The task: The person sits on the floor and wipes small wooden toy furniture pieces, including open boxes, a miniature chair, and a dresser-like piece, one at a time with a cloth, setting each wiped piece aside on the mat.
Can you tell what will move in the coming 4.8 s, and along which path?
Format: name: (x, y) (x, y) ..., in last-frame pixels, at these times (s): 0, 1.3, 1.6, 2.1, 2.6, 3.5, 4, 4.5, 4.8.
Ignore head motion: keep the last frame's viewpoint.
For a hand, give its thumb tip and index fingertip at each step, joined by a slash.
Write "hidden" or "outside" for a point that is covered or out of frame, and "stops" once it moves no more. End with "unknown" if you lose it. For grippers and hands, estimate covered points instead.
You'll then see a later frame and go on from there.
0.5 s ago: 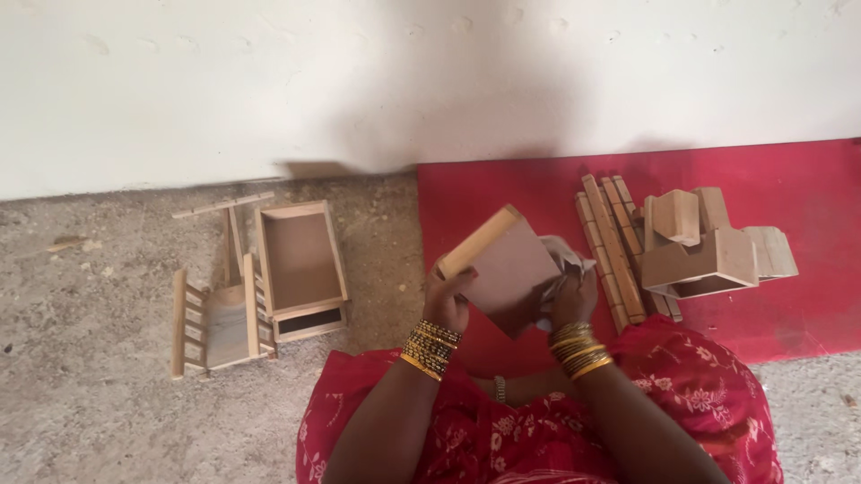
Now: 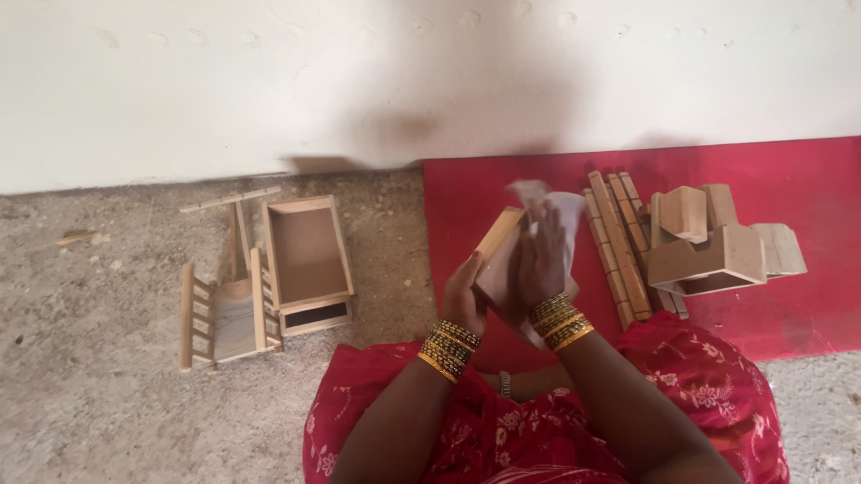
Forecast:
shallow open wooden box: (511, 266) (549, 287) (537, 298) (546, 319) (534, 320) (388, 239) (380, 253) stops
light grey cloth: (554, 235) (672, 246) (679, 261) (528, 292) (523, 297) (539, 298) (531, 297) (529, 299) (505, 297)
left hand: (469, 253)/(483, 251) (472, 262)/(487, 261) (475, 286)/(488, 266) (493, 307)/(504, 286) (497, 300)/(504, 283) (377, 256)/(367, 234) (421, 268)/(407, 255) (409, 283)/(392, 261) (462, 289)/(447, 256)
right hand: (515, 244)/(519, 219) (613, 262)/(640, 258) (686, 252)/(685, 234) (509, 325)/(507, 302) (504, 331)/(497, 321) (541, 303)/(543, 293) (533, 306)/(535, 296) (535, 311)/(531, 297) (531, 303)/(528, 282)

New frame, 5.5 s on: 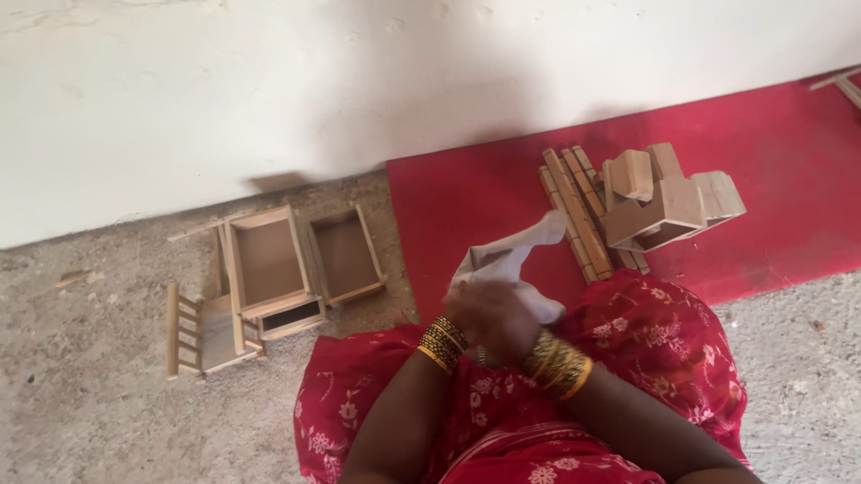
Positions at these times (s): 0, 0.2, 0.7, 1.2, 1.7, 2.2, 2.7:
light grey cloth: (506, 266) (496, 294) (524, 259) (490, 271) (572, 255) (677, 206) (626, 230)
wooden toy house piece: (650, 206) (650, 206) (650, 206) (650, 206) (650, 206) (645, 214) (579, 227)
left hand: (498, 283)/(508, 260) (485, 268)/(499, 256) (443, 242)/(460, 246) (462, 266)/(484, 264) (489, 299)/(496, 293) (472, 285)/(478, 283) (490, 287)/(492, 284)
right hand: (450, 310)/(440, 289) (487, 282)/(497, 237) (555, 234)/(551, 252) (525, 262)/(505, 273) (570, 244)/(587, 217) (649, 226)/(700, 197) (592, 243)/(635, 217)

